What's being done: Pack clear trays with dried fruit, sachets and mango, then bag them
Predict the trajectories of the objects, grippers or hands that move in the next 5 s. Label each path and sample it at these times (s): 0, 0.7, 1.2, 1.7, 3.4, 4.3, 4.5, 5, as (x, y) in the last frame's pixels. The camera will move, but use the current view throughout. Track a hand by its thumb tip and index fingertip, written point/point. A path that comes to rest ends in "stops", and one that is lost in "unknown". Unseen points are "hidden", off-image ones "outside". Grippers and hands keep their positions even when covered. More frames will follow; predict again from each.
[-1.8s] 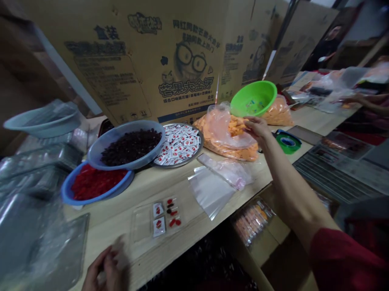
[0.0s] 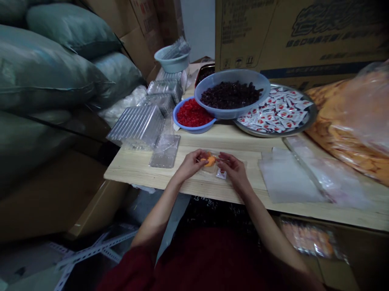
clear plastic lid: (165, 150) (165, 150) (165, 151) (155, 134) (245, 195) (236, 197) (224, 196) (209, 184)
left hand: (210, 163)/(209, 159) (206, 163)/(209, 162) (174, 143)/(170, 136) (149, 143)/(150, 146) (247, 180)/(237, 176) (233, 174)/(232, 177) (229, 175)/(226, 178) (215, 179)/(212, 180)
right hand: (219, 162)/(220, 155) (215, 165)/(209, 160) (230, 163)/(225, 157) (217, 166)/(212, 164) (236, 157)/(227, 149) (223, 165)/(217, 154) (229, 171)/(214, 157) (205, 163)/(204, 147)

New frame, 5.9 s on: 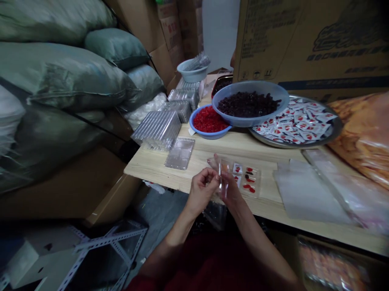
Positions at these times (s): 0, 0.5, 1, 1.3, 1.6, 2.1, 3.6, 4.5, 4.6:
orange dried mango pieces: (224, 167) (224, 167) (224, 167) (224, 167) (224, 167) (224, 167) (235, 192) (226, 185) (226, 185)
clear tray with sachets and fruit: (237, 175) (237, 175) (237, 175) (237, 175) (237, 175) (237, 175) (247, 194) (237, 182) (238, 182)
clear plastic lid: (220, 188) (235, 190) (222, 182) (232, 180) (236, 169) (237, 164) (241, 194) (232, 182) (232, 183)
left hand: (219, 176)/(218, 179) (185, 123)/(185, 124) (219, 168)/(224, 161) (221, 172)/(217, 162) (216, 162)/(214, 156) (218, 157)/(218, 151) (228, 190)/(228, 185) (223, 188)/(224, 183) (224, 188)/(225, 183)
right hand: (221, 171)/(216, 157) (244, 165)/(236, 152) (217, 196)/(223, 160) (237, 190)/(245, 171) (251, 178)/(259, 166) (256, 164)/(254, 155) (262, 188)/(256, 180) (287, 196)/(291, 199) (282, 191)/(291, 200)

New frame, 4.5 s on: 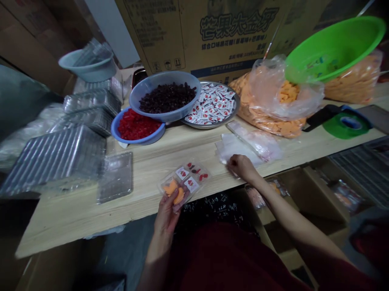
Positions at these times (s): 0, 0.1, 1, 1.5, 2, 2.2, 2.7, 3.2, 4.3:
orange dried mango pieces: (174, 191) (174, 191) (198, 191) (199, 192) (201, 190) (201, 190) (207, 188) (222, 180) (234, 181)
clear tray with sachets and fruit: (185, 180) (185, 180) (209, 180) (209, 180) (214, 180) (214, 179) (219, 179) (232, 167) (245, 176)
clear plastic lid: (185, 180) (185, 180) (207, 179) (209, 179) (213, 179) (214, 178) (218, 178) (230, 167) (241, 175)
clear plastic packaging bag: (235, 151) (234, 154) (230, 155) (228, 159) (231, 163) (231, 161) (230, 165) (233, 164) (241, 175)
left hand: (179, 191)/(178, 185) (179, 190)/(179, 185) (202, 190)/(196, 184) (204, 189)/(199, 183) (207, 188)/(202, 182) (208, 188)/(205, 182) (214, 184)/(211, 181) (220, 175)/(217, 174) (215, 173)/(216, 193)
right hand: (228, 166)/(231, 168) (224, 165)/(231, 169) (229, 162)/(230, 164) (225, 166)/(223, 158) (225, 150)/(226, 153) (223, 149)/(224, 153) (217, 161)/(217, 166) (231, 182)/(229, 186) (229, 200)/(227, 184)

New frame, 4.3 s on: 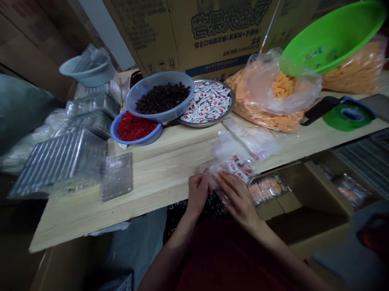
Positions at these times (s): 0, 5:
left hand: (208, 169)/(210, 189) (133, 175)/(107, 168)
right hand: (223, 195)/(219, 179) (233, 181)/(231, 175)

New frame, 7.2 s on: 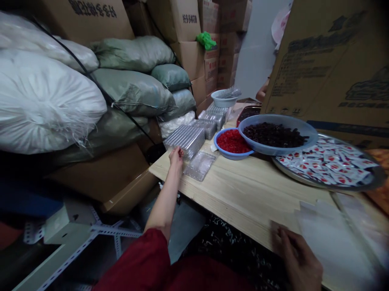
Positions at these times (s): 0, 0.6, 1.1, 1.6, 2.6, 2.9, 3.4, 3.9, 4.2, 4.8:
clear compartment tray: hidden (179, 151) (168, 153) (245, 188) (251, 196) stops
red dried fruit piece: hidden hidden hidden hidden hidden (231, 131) (253, 121) hidden hidden hidden
left hand: (181, 144)/(178, 149) (180, 147)/(179, 148) (171, 156)/(169, 159) (238, 205)/(241, 204) (235, 133)/(237, 132) (234, 131)/(232, 132) (254, 125)/(254, 123) (263, 131)/(262, 131) (263, 130)/(263, 130) (265, 138)/(271, 136)
right hand: (281, 237)/(281, 233) (270, 230)/(271, 227) (263, 226)/(264, 224) (269, 201)/(279, 192) (265, 219)/(267, 208) stops

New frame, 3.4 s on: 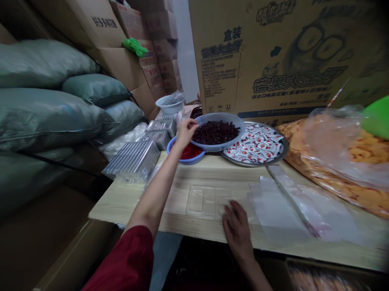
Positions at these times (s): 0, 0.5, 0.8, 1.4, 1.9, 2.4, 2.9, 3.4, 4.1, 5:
red dried fruit piece: (196, 125) hidden hidden hidden hidden hidden (220, 196) (220, 196) (220, 196) hidden
dark dried fruit piece: hidden hidden hidden (214, 130) (213, 126) (225, 193) stops
red and dark dried fruit pieces: hidden hidden hidden hidden hidden hidden (192, 152) (185, 134) (204, 131) (226, 201)
left hand: (197, 129)/(197, 128) (207, 132)/(207, 132) (206, 132)/(207, 132) (211, 138)/(215, 136) (214, 132)/(213, 129) (223, 192)/(225, 190) (193, 154)/(190, 152) (188, 136)/(186, 135) (205, 130)/(204, 127) (225, 202)/(227, 200)
right hand: (227, 220)/(225, 208) (227, 220)/(225, 210) (227, 220)/(225, 210) (227, 220)/(224, 210) (228, 220)/(226, 210) (222, 222)/(222, 214) (223, 223)/(222, 214) (223, 223)/(221, 214) (227, 222)/(226, 215) (234, 212)/(230, 205)

